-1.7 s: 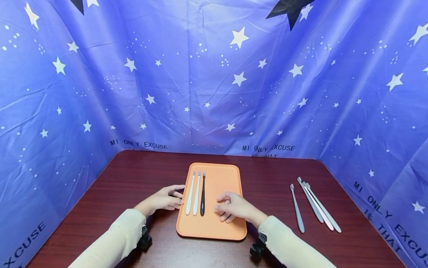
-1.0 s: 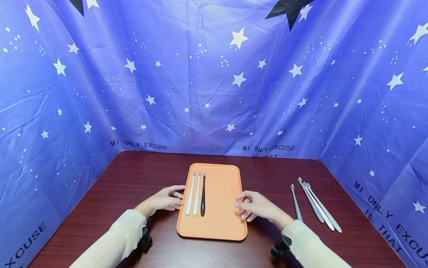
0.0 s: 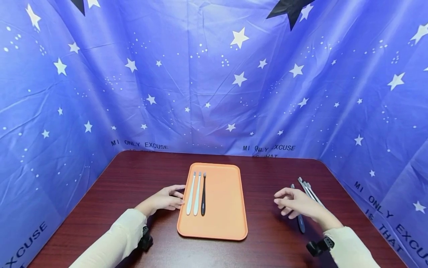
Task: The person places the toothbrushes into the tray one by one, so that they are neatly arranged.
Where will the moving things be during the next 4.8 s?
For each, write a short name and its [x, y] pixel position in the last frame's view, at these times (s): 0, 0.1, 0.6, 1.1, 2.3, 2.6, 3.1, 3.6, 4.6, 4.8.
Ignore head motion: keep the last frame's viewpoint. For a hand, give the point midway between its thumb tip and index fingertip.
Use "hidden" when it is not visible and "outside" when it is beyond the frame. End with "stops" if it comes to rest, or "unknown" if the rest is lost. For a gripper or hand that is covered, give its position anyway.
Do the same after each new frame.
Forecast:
gray toothbrush: [297, 208] [297, 208] [297, 208] [297, 208] [296, 208] [296, 209] [296, 208] [296, 208] [289, 203] [284, 201]
right hand: [279, 201] [283, 202] [299, 210] [305, 215] [304, 218] [304, 219] [303, 220] [305, 221] [293, 211] [289, 210]

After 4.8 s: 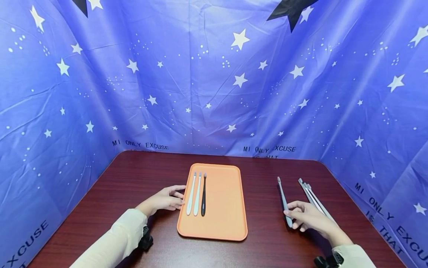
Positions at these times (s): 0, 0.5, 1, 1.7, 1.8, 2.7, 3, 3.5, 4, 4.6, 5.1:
gray toothbrush: [284, 202] [274, 198] [261, 198] [242, 198] [240, 197] [222, 195] [217, 195] [213, 195] stops
right hand: [289, 211] [278, 207] [265, 205] [247, 205] [244, 205] [225, 201] [220, 201] [215, 201] stops

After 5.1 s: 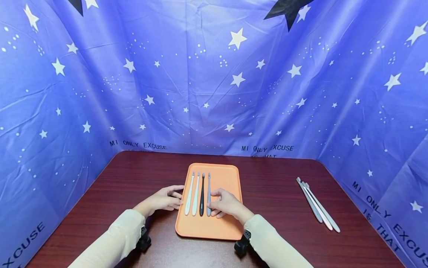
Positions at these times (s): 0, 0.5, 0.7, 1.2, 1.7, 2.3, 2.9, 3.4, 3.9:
right hand: [211, 200] [211, 200] [212, 200] [217, 200] [227, 199] [246, 199] [270, 204] [299, 205] [317, 207]

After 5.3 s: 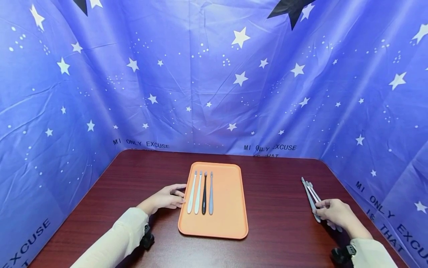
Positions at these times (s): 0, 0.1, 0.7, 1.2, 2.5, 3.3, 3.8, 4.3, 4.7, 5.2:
gray toothbrush: [311, 201] [311, 201] [307, 200] [307, 200] [283, 196] [260, 190] [244, 189] [232, 188] [224, 189] [221, 193]
right hand: [320, 211] [320, 211] [315, 209] [315, 210] [289, 206] [266, 199] [249, 198] [237, 197] [227, 198] [223, 202]

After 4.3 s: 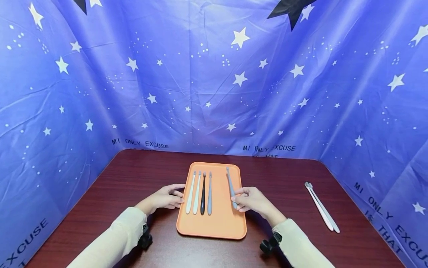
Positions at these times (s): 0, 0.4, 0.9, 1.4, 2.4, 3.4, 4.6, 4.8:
gray toothbrush: [231, 188] [223, 190] [219, 194] stops
right hand: [236, 197] [226, 198] [222, 202] [220, 202] [219, 199] [219, 199] [257, 201] [265, 201]

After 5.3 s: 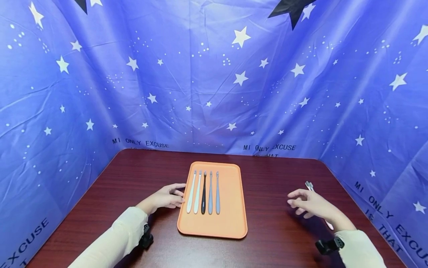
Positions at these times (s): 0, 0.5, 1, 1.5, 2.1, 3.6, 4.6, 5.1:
pale pink toothbrush: [312, 193] [312, 193] [312, 193] [319, 206] [317, 206] [311, 205] [294, 200] [280, 198]
right hand: [293, 202] [320, 204] [331, 211] [332, 215] [328, 215] [320, 215] [302, 210] [286, 207]

